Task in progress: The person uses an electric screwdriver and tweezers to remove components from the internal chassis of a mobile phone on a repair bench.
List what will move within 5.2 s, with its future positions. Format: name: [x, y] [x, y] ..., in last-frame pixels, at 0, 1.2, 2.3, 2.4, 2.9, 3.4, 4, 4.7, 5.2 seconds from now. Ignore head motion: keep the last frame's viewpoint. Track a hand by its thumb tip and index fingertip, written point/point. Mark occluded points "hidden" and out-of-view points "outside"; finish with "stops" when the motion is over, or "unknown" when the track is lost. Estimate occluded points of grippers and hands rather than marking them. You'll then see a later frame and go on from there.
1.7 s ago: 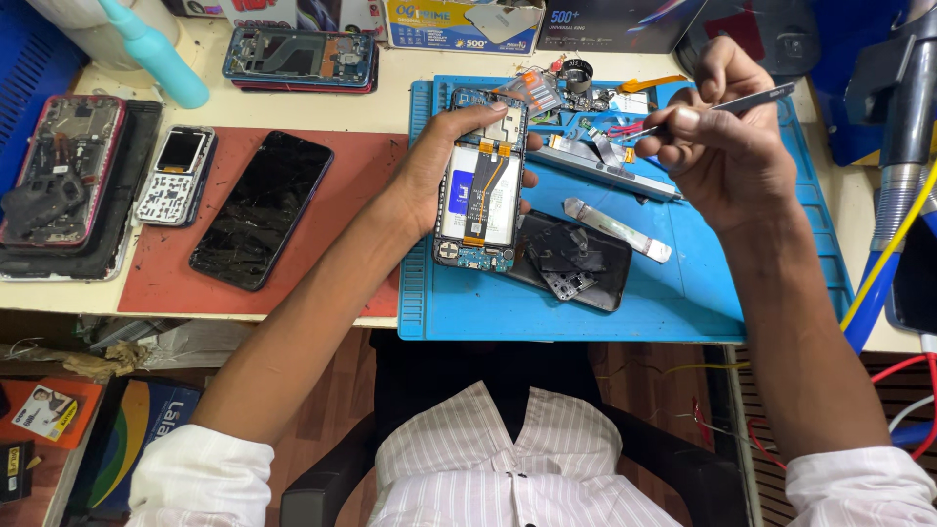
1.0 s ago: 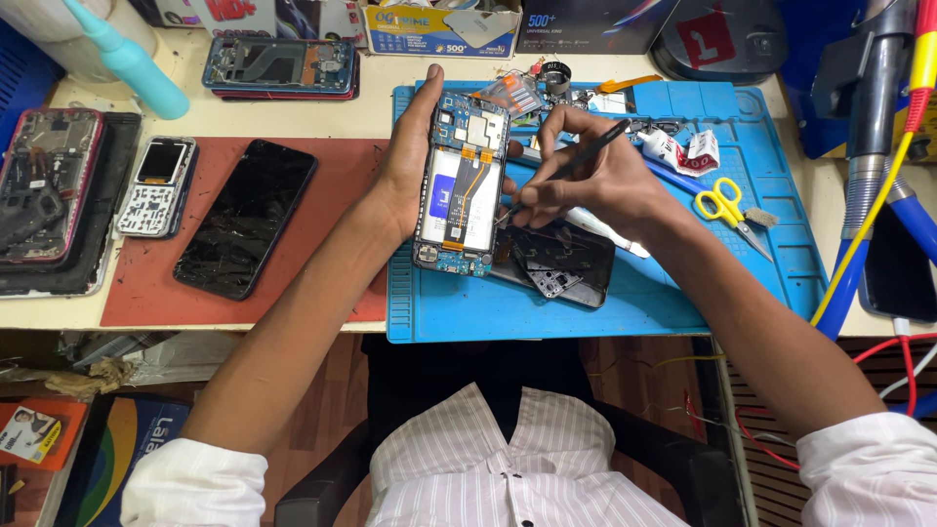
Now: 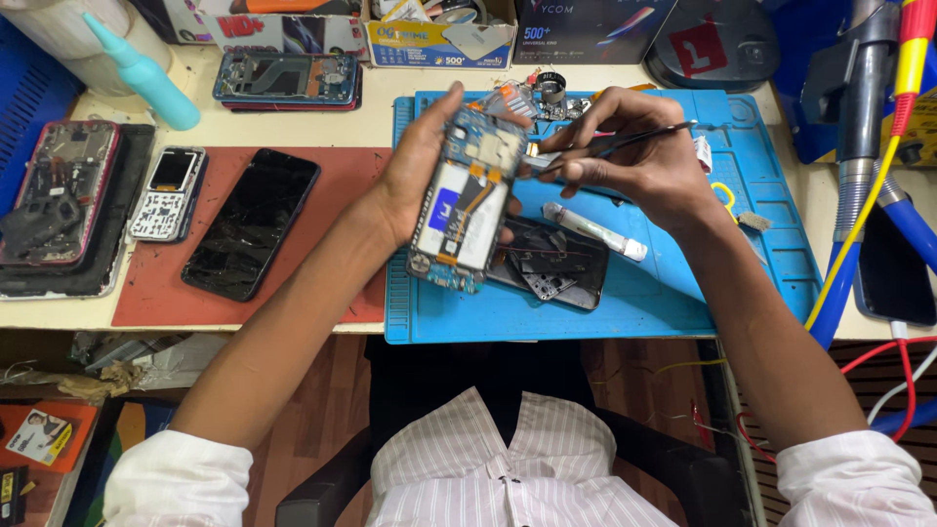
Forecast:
opened phone chassis with white battery: [467, 199] [488, 230] [486, 226] [485, 226] [482, 225] [482, 225] [481, 221] stops
black tweezers: [608, 148] [597, 169] [627, 109] [629, 107] [629, 112] [618, 118] [591, 174] hidden hidden
blue phone motherboard: [485, 143] [507, 174] [509, 170] [508, 170] [506, 169] [507, 170] [506, 165] [507, 169] [531, 140]
left hand: [453, 85]/[527, 121] [473, 113]/[545, 157] [477, 115]/[543, 141] [477, 114]/[544, 145] [474, 115]/[540, 151] [475, 113]/[543, 150] [475, 109]/[543, 144] [478, 114]/[538, 151] [463, 105]/[541, 140]
right hand: [567, 166]/[584, 144] [551, 144]/[536, 136] [580, 131]/[591, 115] [581, 135]/[592, 120] [579, 135]/[592, 124] [586, 141]/[589, 123] [618, 183]/[570, 136] [545, 156]/[536, 147] [569, 140]/[555, 130]

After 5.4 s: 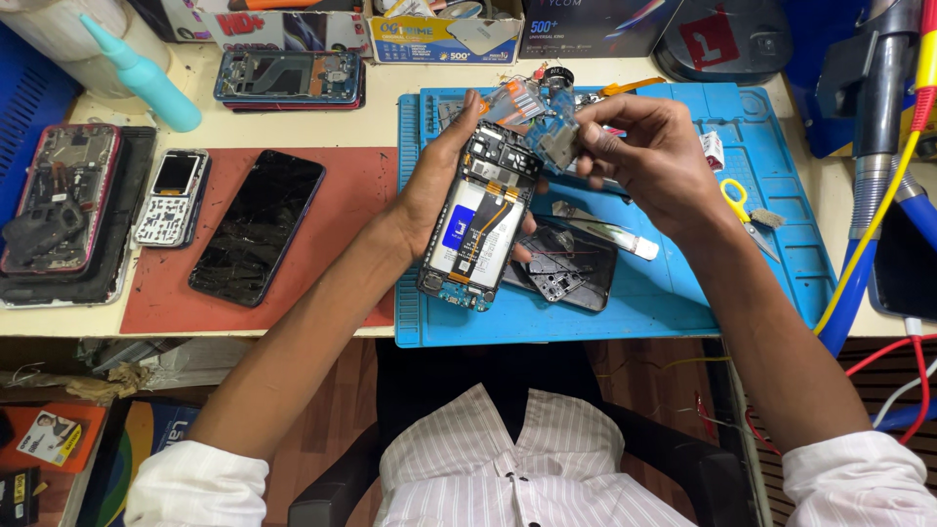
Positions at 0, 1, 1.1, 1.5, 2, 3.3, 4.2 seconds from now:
opened phone chassis with white battery: [480, 218] [435, 203] [436, 205] [445, 231] stops
blue phone motherboard: [556, 133] [532, 226] [534, 228] [536, 209] [539, 178] [527, 206] [526, 208]
left hand: [465, 95]/[545, 132] [468, 119]/[453, 119] [468, 134]/[453, 129] [520, 172]/[518, 150] [528, 177]/[536, 141] [536, 229]/[527, 166] [536, 235]/[530, 163]
right hand: [585, 133]/[573, 126] [536, 201]/[521, 182] [538, 201]/[518, 182] [540, 181]/[523, 115] [556, 184]/[542, 159] [565, 181]/[538, 168] [566, 181]/[540, 172]

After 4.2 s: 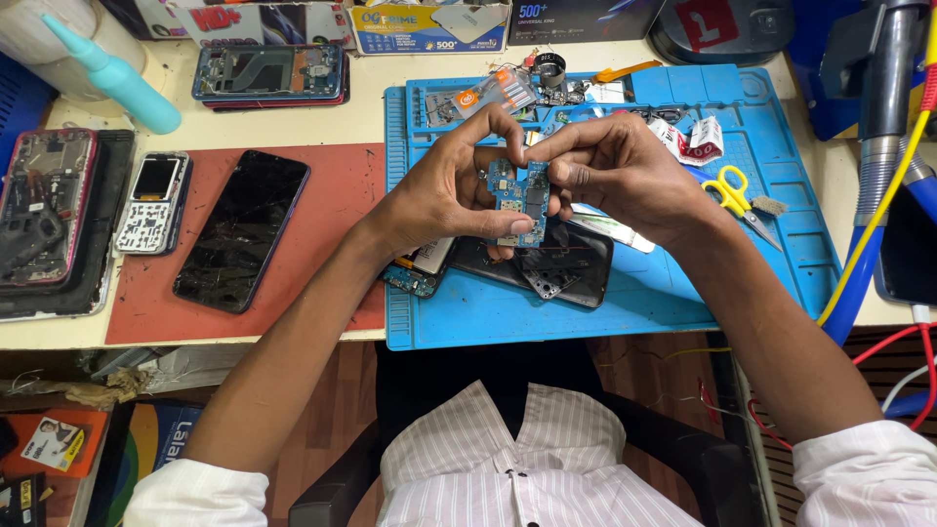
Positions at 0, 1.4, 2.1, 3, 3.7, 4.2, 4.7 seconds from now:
blue phone motherboard: [517, 202] [519, 202] [518, 204] [517, 204] [518, 204] [518, 202] [529, 221]
left hand: [527, 229]/[519, 155] [514, 194]/[514, 154] [514, 198]/[517, 154] [513, 204]/[515, 155] [514, 204]/[515, 156] [511, 196]/[512, 149] [441, 78]/[429, 101]
right hand: [557, 173]/[531, 164] [555, 165]/[528, 163] [554, 168]/[529, 162] [553, 169]/[528, 164] [553, 174]/[528, 164] [551, 169]/[523, 164] [530, 185]/[524, 184]

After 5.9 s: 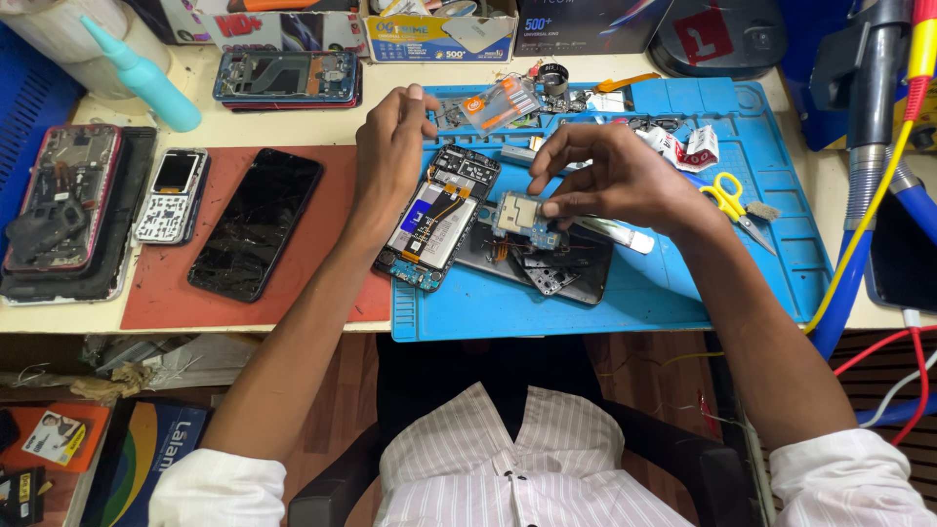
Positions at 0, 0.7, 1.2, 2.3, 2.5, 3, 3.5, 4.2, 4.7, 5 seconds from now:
opened phone chassis with white battery: [438, 218] [440, 219] [447, 200] [485, 191] [490, 188] [515, 287] [505, 274] [491, 256] [475, 247] [480, 247]
left hand: [418, 89]/[434, 115] [504, 220]/[439, 115] [497, 193]/[460, 107] [445, 113]/[462, 118] [438, 118]/[463, 112] [486, 146]/[531, 136] [520, 273]/[558, 175] [499, 212]/[518, 167] [512, 206]/[521, 162] [520, 208]/[519, 157]
right hand: [546, 212]/[542, 183] [529, 204]/[530, 187] [528, 196]/[524, 187] [540, 188]/[516, 166] [541, 181]/[514, 164] [540, 202]/[524, 189] [571, 125]/[541, 161] [534, 194]/[532, 173] [531, 192]/[530, 170] [535, 190]/[531, 164]

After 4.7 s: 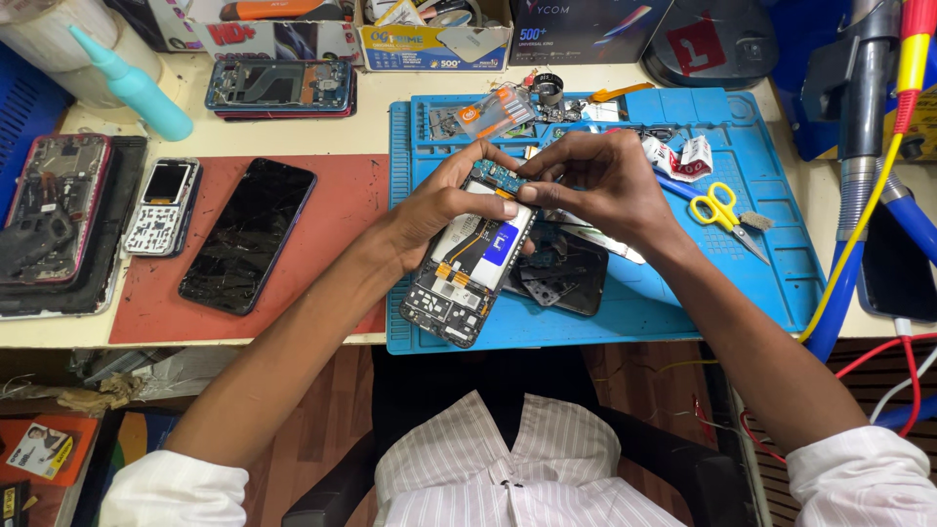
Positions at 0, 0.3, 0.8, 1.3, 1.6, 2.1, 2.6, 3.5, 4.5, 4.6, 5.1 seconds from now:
left hand: [507, 211]/[516, 166] [515, 213]/[514, 161] [516, 212]/[513, 164] [518, 217]/[514, 165] [517, 223]/[514, 168] [518, 227]/[512, 174] [511, 226]/[510, 174] [503, 195]/[502, 165] [514, 209]/[515, 173] [517, 210]/[514, 173] [520, 216]/[516, 180]
right hand: [526, 196]/[525, 174] [530, 195]/[526, 168] [526, 197]/[519, 172] [525, 199]/[518, 174] [525, 201]/[520, 178] [530, 207]/[518, 181] [535, 198]/[519, 177] [590, 197]/[561, 179] [564, 162]/[570, 149] [563, 166]/[570, 153] [575, 166]/[570, 157]

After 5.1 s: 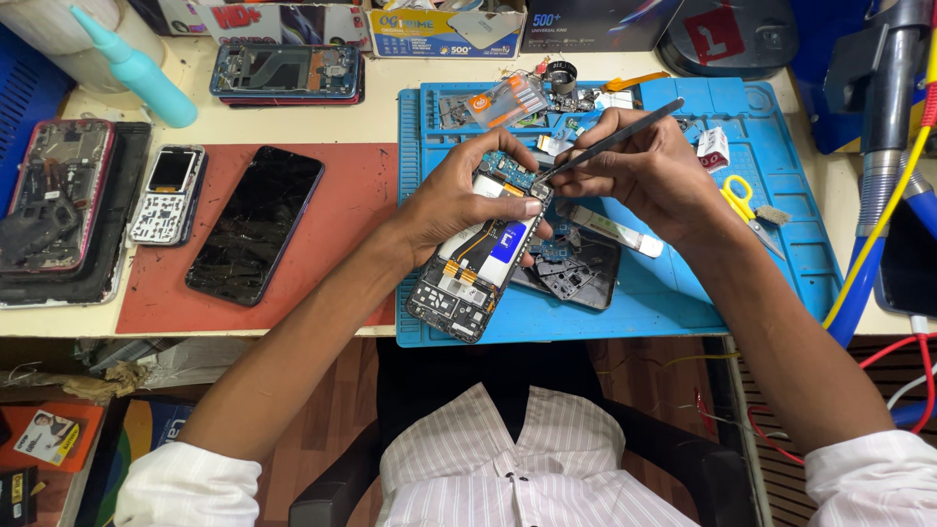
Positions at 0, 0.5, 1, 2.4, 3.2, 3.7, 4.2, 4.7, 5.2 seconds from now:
black tweezers: [611, 141] [609, 143] [614, 167] [581, 212] stops
grey electric screwdriver: hidden hidden [599, 170] [660, 84] [665, 107] [663, 109] [664, 117] [655, 130] [646, 115]
left hand: [536, 205]/[531, 168] [537, 205]/[530, 168] [521, 178]/[525, 157] [528, 185]/[530, 159] [529, 179]/[521, 162] [527, 178]/[521, 164] [527, 176]/[521, 165] [528, 202]/[521, 161] [525, 206]/[518, 161]
right hand: [592, 154]/[587, 144] [588, 158]/[591, 147] [628, 171]/[601, 146] [634, 100]/[640, 82] [607, 134]/[632, 113] [599, 140]/[625, 110] [599, 146]/[627, 121] [580, 157]/[596, 128] [574, 139]/[593, 120]

